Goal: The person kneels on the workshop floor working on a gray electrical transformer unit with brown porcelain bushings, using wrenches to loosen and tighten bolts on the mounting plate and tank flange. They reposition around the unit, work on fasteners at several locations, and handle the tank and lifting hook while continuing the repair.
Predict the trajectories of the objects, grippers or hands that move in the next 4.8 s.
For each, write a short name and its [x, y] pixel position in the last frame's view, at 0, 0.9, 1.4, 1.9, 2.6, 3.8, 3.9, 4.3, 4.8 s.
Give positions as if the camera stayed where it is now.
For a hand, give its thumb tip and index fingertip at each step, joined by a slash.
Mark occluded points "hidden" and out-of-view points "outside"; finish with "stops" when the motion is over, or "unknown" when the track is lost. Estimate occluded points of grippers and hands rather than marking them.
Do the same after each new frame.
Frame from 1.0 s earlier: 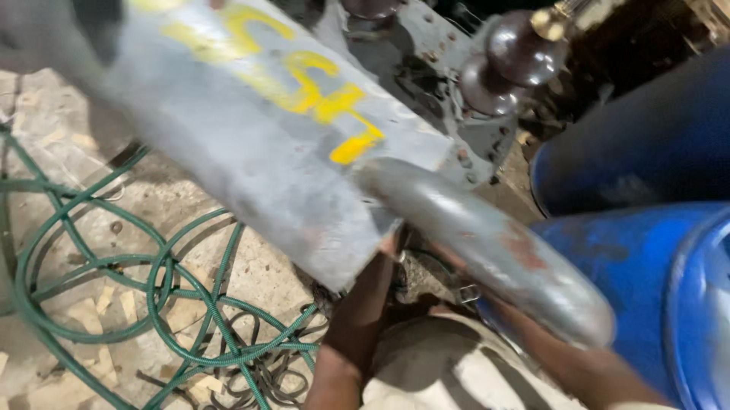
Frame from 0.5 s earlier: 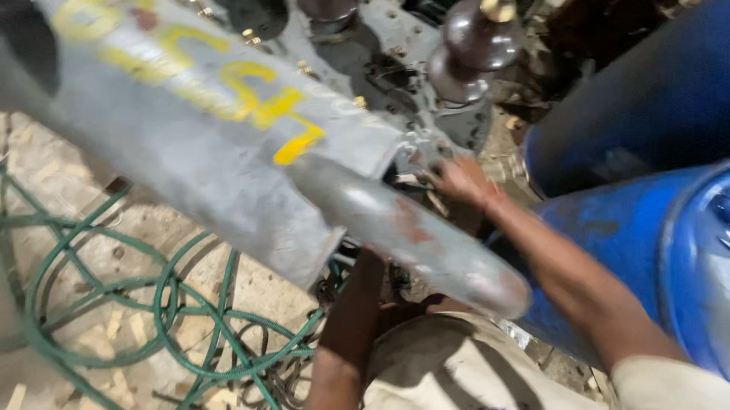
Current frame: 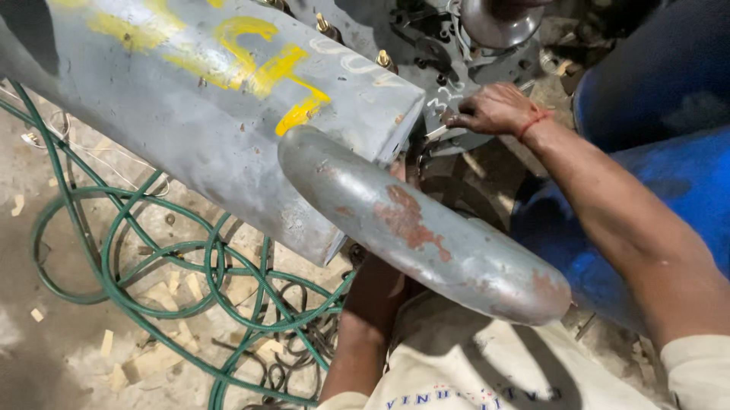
silver wrench: [441, 130] [444, 163] [438, 172] [434, 176] [446, 156] [450, 144] [445, 127] [442, 166] [433, 166]
left hand: [410, 155]/[418, 155] [410, 143]/[415, 145] [412, 141]/[416, 147] [416, 137]/[417, 146] [415, 139]/[417, 148] [412, 140]/[414, 143] [410, 143]/[412, 145] [414, 134]/[416, 134] [412, 143]/[413, 141]
right hand: [450, 131]/[464, 127] [447, 169]/[449, 162] [454, 170]/[459, 171] [441, 179]/[446, 184] [456, 165]/[466, 168] [466, 148]/[479, 150] [471, 127]/[484, 123] [450, 175]/[455, 176] [442, 186]/[447, 187]

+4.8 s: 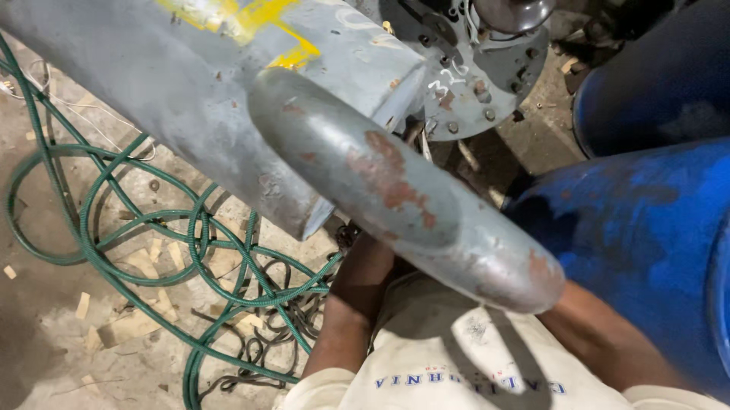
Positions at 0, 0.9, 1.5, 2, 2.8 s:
silver wrench: [428, 151] [449, 110] [464, 109] [476, 107] [485, 103]
left hand: [408, 126]/[410, 124] [417, 106]/[426, 103] [425, 104]/[429, 112] [424, 101]/[427, 121] [425, 99]/[420, 116]
right hand: [435, 173]/[439, 175] [473, 113]/[491, 105] [498, 91]/[508, 90] [494, 115]/[505, 117] [505, 96]/[517, 103]

